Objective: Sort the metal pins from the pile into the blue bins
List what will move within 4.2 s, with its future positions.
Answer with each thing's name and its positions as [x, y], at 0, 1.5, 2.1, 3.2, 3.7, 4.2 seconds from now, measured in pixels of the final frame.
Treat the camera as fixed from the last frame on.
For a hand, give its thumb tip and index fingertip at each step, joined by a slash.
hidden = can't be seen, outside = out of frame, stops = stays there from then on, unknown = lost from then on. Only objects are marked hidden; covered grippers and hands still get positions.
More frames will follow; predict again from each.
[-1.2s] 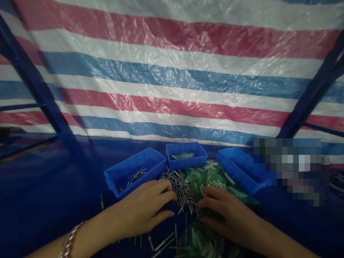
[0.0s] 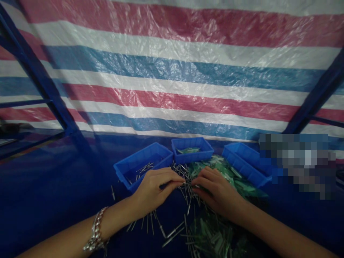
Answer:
silver metal pin: hidden hidden hidden hidden [180, 192] [188, 189]
left hand: [182, 181]/[186, 183] [181, 178]/[179, 184] [148, 143]/[144, 150] [177, 203]/[179, 204] [174, 192]/[183, 193] [181, 185]/[183, 191]
right hand: [193, 188]/[192, 186] [195, 184]/[195, 185] [197, 178]/[197, 178] [193, 187]/[193, 184] [194, 186]/[194, 185] [192, 190]/[192, 186]

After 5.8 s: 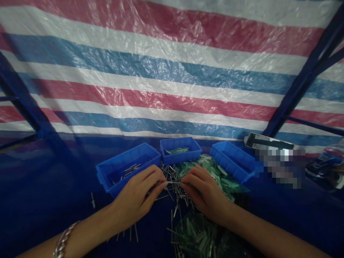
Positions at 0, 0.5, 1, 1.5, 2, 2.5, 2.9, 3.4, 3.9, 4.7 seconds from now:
silver metal pin: [174, 183] [174, 183] [174, 182] [173, 181] [173, 178] [182, 166] [184, 163] [182, 165] [183, 165] hidden
left hand: [165, 181]/[166, 186] [165, 182]/[166, 188] [165, 184]/[168, 184] [164, 181]/[167, 184] [165, 178]/[168, 183] [178, 167]/[176, 169] [180, 166]/[178, 164] [181, 169]/[178, 164] [181, 169]/[178, 163] [122, 153]/[118, 149]
right hand: [181, 184]/[181, 186] [181, 184]/[181, 188] [181, 184]/[183, 187] [179, 186]/[180, 185] [179, 182]/[180, 178] [184, 171]/[183, 162] [186, 167]/[185, 159] [186, 170]/[184, 161] [186, 168]/[185, 158] [199, 155]/[198, 146]

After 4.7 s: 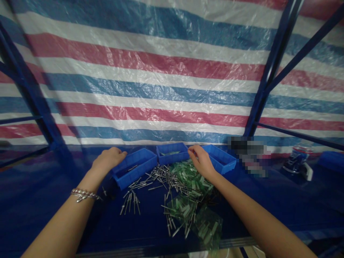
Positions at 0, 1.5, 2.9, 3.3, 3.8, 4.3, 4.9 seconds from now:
left hand: [126, 156]/[122, 154] [164, 174]/[164, 169] [168, 165]/[167, 162] [172, 170]/[171, 166] [173, 170]/[172, 166] [171, 166]/[171, 162] [171, 165]/[170, 161]
right hand: [185, 154]/[185, 147] [180, 161]/[179, 155] [174, 168]/[173, 162] [175, 169]/[174, 163] [176, 168]/[175, 164] [177, 166]/[176, 161] [178, 165]/[177, 160]

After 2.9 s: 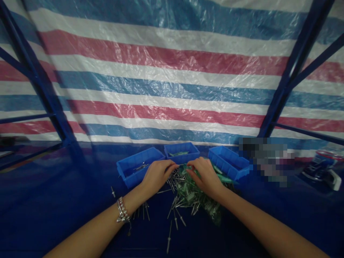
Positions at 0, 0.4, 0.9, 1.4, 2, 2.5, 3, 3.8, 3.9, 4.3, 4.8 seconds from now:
silver metal pin: [183, 165] [184, 169] [184, 170] [185, 166] [184, 164] [183, 167] [180, 167] [146, 145] [140, 142] hidden hidden
left hand: [178, 168]/[176, 164] [182, 172]/[181, 169] [183, 173]/[182, 168] [182, 169]/[181, 164] [182, 168]/[181, 163] [182, 168]/[181, 162] [182, 168]/[181, 162] [155, 143]/[153, 140] [148, 140]/[145, 136] [155, 155]/[153, 150] [173, 169]/[172, 164]

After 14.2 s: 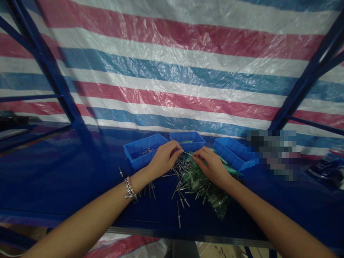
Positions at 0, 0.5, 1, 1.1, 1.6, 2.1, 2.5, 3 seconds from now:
silver metal pin: [188, 153] [188, 153] [188, 153] [189, 153] [152, 132] hidden hidden hidden
left hand: [185, 152]/[184, 147] [185, 152]/[185, 146] [186, 153]/[185, 148] [186, 154]/[185, 149] [161, 130]/[159, 127] [158, 134]/[156, 129] [184, 165]/[183, 159] [182, 166]/[183, 160]

